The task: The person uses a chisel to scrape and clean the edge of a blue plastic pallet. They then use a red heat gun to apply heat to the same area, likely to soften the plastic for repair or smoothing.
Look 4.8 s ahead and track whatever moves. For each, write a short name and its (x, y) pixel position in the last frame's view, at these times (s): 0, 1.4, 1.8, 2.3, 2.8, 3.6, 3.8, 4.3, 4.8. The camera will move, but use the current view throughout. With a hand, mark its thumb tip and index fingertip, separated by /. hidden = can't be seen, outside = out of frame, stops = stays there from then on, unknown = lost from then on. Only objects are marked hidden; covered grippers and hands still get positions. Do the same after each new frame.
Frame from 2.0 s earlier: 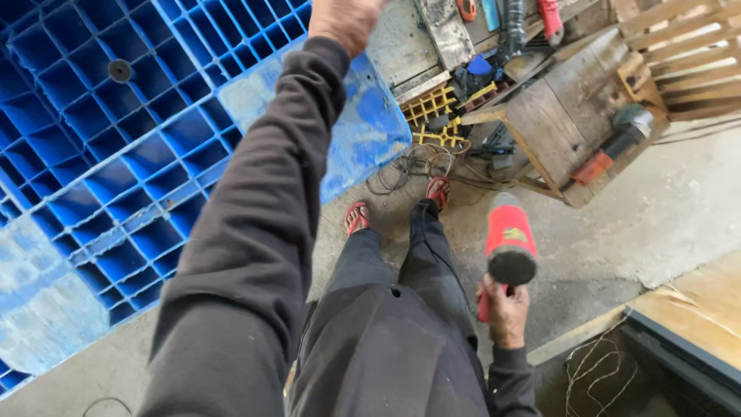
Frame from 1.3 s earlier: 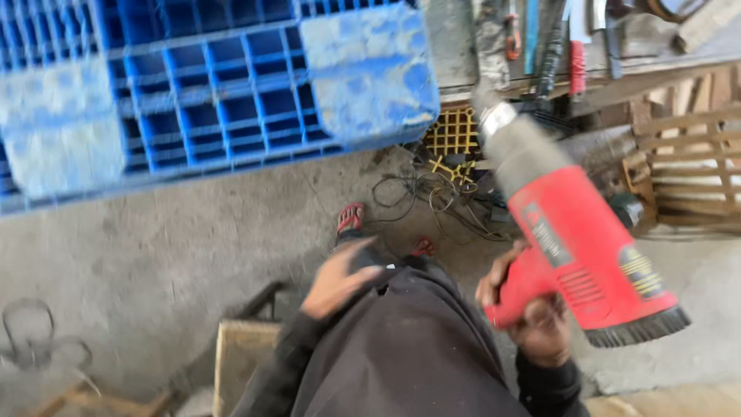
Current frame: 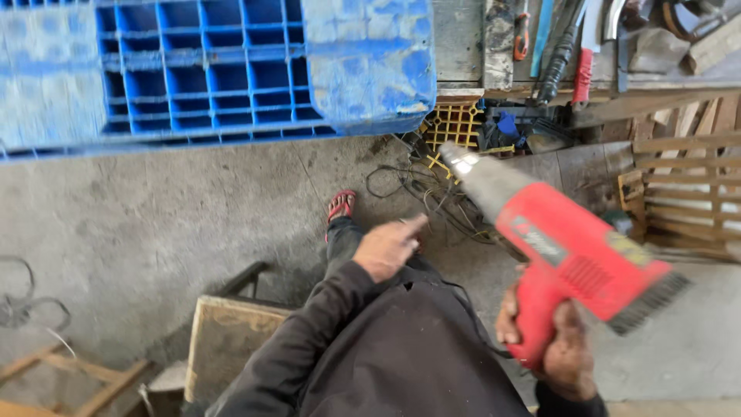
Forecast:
red heat gun: (560, 247) (472, 205) (449, 215) (411, 190) (364, 192) (419, 205) (422, 205) (441, 207) (438, 219)
left hand: (419, 242)/(430, 210) (361, 94)/(364, 78) (362, 96)/(364, 78) (378, 268)/(400, 214) (380, 242)/(404, 206) (447, 261)/(451, 220) (443, 266)/(450, 245) (367, 199)/(354, 156) (379, 152)/(369, 108)
right hand: (571, 307)/(520, 267) (460, 261)/(448, 237) (433, 263)/(439, 233) (385, 322)/(389, 257) (366, 284)/(377, 215) (430, 282)/(433, 222) (425, 277)/(419, 261) (434, 277)/(430, 256) (413, 276)/(411, 268)

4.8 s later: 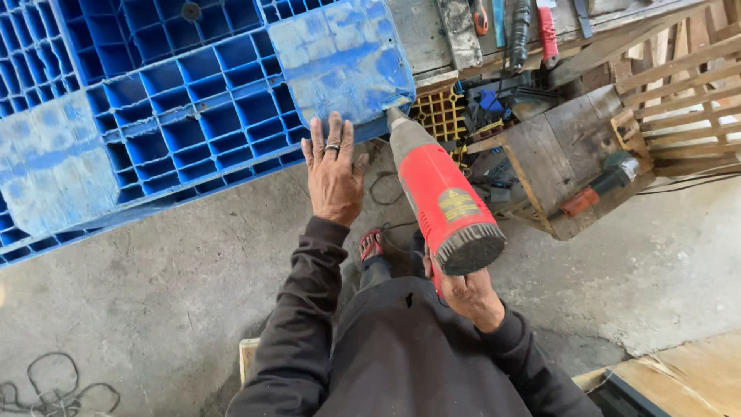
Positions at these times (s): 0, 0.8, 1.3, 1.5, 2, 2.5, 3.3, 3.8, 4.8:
red heat gun: (441, 197) (434, 201) (453, 188) (454, 185) (456, 180) (432, 188) (490, 148) (485, 131) (490, 115)
left hand: (368, 150)/(349, 112) (384, 167)/(440, 159) (401, 157)/(451, 151) (399, 157)/(447, 149) (400, 158)/(446, 148) (385, 165)/(442, 151) (436, 164)/(471, 152) (437, 163)/(461, 156) (385, 146)/(366, 97)
right hand: (433, 257)/(428, 250) (441, 276)/(434, 252) (449, 248)/(441, 243) (455, 244)/(448, 237) (459, 240)/(452, 234) (450, 266)/(438, 243) (504, 198)/(474, 203) (506, 176)/(467, 177) (510, 168)/(476, 156)

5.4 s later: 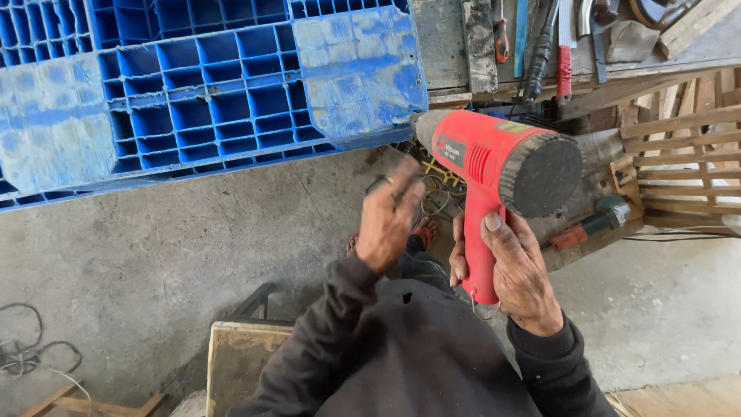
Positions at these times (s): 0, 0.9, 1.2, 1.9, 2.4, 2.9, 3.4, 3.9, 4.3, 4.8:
red heat gun: (486, 156) (387, 162) (402, 157) (406, 163) (404, 167) (388, 180) (390, 181) (396, 187) (403, 188) (428, 179)
left hand: (421, 184)/(414, 156) (400, 209)/(402, 196) (423, 198)/(432, 200) (437, 208)/(440, 204) (441, 211)/(442, 203) (424, 222)/(430, 213) (417, 223)/(425, 212) (436, 223)/(440, 212) (451, 216)/(449, 203) (481, 216)/(468, 203)
right hand: (499, 219)/(467, 209) (423, 276)/(419, 208) (430, 265)/(431, 200) (439, 299)/(426, 202) (443, 297)/(425, 202) (425, 300)/(413, 209) (420, 294)/(409, 205) (465, 283)/(421, 201) (476, 278)/(424, 202) (493, 271)/(438, 199)

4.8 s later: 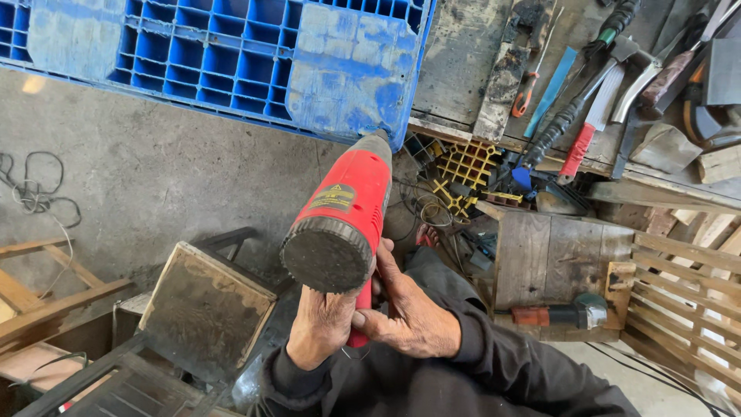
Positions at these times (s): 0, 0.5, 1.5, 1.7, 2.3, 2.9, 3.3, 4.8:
red heat gun: (346, 208) (352, 209) (400, 240) (392, 244) (360, 233) (300, 206) (298, 205) (307, 202)
left hand: (369, 266)/(381, 248) (373, 270)/(384, 249) (381, 296)/(384, 259) (373, 294)/(375, 257) (353, 289)/(360, 273) (310, 268)/(325, 253) (302, 278)/(322, 261) (314, 283)/(326, 263)
right hand: (358, 323)/(359, 231) (359, 322)/(358, 233) (381, 353)/(377, 332) (376, 355)/(371, 336) (337, 340)/(332, 310) (283, 337)/(318, 230) (277, 336)/(318, 227) (284, 336)/(328, 225)

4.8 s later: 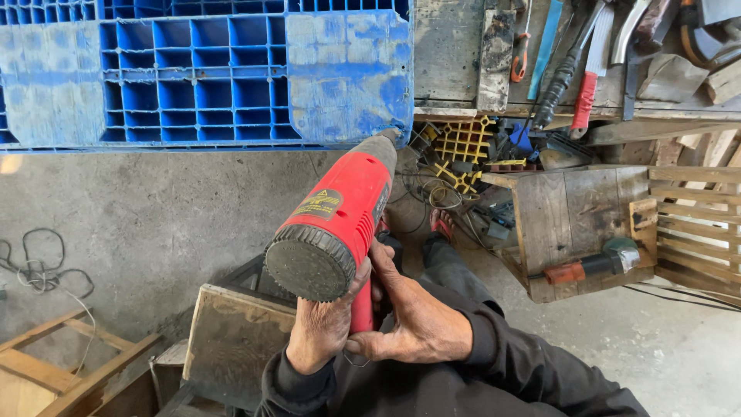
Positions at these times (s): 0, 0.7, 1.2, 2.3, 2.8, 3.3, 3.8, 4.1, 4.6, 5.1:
red heat gun: (342, 211) (338, 210) (342, 206) (432, 217) (486, 201) (497, 195) (486, 193) (470, 195) (476, 188) (473, 189)
left hand: (369, 290)/(379, 267) (364, 266)/(373, 250) (363, 266)/(374, 250) (446, 285)/(443, 245) (498, 274)/(483, 231) (509, 266)/(490, 226) (505, 265)/(488, 223) (505, 263)/(483, 221) (510, 256)/(493, 210) (511, 256)/(493, 209)
right hand: (354, 350)/(366, 229) (347, 351)/(359, 227) (345, 347)/(359, 230) (429, 316)/(424, 301) (474, 273)/(480, 244) (484, 266)/(484, 248) (474, 261)/(473, 258) (464, 263)/(468, 245) (469, 256)/(470, 235) (472, 255)/(465, 245)

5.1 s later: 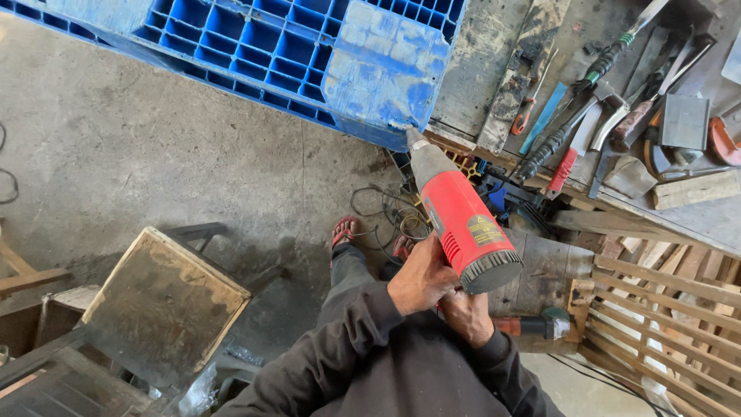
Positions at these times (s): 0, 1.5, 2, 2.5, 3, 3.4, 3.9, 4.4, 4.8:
red heat gun: (459, 213) (461, 214) (456, 220) (449, 224) (446, 226) (440, 225) (449, 230) (458, 219) (464, 214)
left hand: (477, 274)/(472, 232) (479, 274)/(479, 232) (471, 281)/(473, 238) (454, 283)/(462, 245) (453, 283)/(460, 249) (446, 280)/(451, 247) (447, 285)/(454, 250) (457, 271)/(457, 236) (453, 266)/(468, 235)
right hand: (437, 276)/(434, 264) (440, 280)/(445, 266) (432, 287)/(435, 278) (422, 292)/(426, 288) (424, 294)/(427, 277) (418, 301)/(426, 278) (429, 308)/(436, 284) (435, 298)/(434, 301) (439, 302)/(437, 299)

